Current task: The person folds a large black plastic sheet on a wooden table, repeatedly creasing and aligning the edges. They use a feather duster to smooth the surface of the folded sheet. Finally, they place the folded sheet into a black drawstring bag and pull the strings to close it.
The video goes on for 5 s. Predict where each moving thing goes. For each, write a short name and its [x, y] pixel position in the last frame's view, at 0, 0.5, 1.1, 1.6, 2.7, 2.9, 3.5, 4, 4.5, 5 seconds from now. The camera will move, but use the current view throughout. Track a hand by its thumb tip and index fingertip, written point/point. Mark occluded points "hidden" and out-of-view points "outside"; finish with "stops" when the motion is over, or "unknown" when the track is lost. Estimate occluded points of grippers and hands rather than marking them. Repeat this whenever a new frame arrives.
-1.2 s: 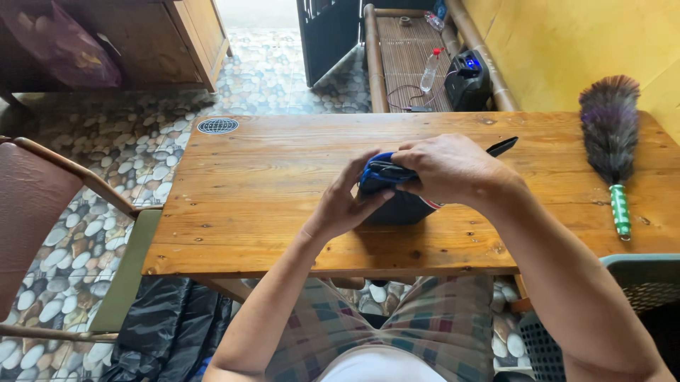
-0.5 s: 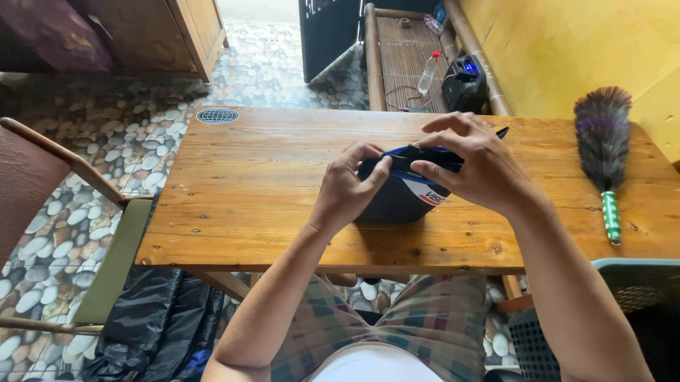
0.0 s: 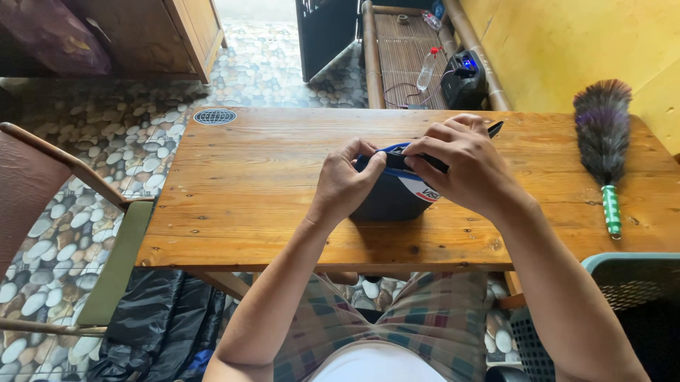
left hand: [383, 155]/[381, 159] [379, 152]/[382, 146] [396, 171]/[390, 152] [391, 165]/[390, 149] [387, 168]/[392, 157] [388, 169]/[393, 159] [373, 170]/[381, 148] [375, 169]/[373, 156] [373, 166]/[371, 162] [373, 166]/[371, 162]
right hand: [407, 161]/[404, 154] [407, 164]/[405, 160] [408, 163]/[406, 159] [400, 173]/[398, 140] [398, 170]/[400, 161] [399, 171]/[402, 163] [393, 170]/[396, 163] [394, 170]/[397, 164] [392, 172]/[396, 165] [399, 181]/[408, 160]

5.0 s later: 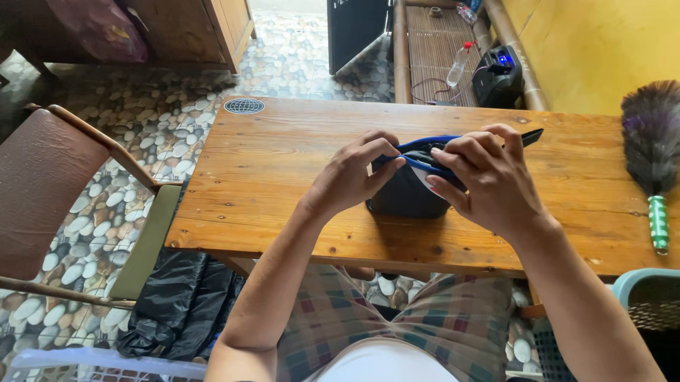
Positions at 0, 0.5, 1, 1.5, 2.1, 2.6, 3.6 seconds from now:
black drawstring bag with blue trim: [411, 187] [411, 187] [413, 187] [418, 188] [412, 188] [414, 188] [434, 156]
left hand: [400, 162]/[398, 158] [400, 161]/[399, 158] [401, 166]/[396, 161] [416, 169]/[421, 158] [412, 167]/[413, 163] [412, 168]/[416, 153] [387, 179]/[381, 158]
right hand: [427, 178]/[437, 156] [429, 173]/[439, 164] [429, 171]/[439, 167] [431, 168]/[438, 163] [420, 174]/[430, 164] [423, 171]/[429, 165] [486, 132]/[482, 128]

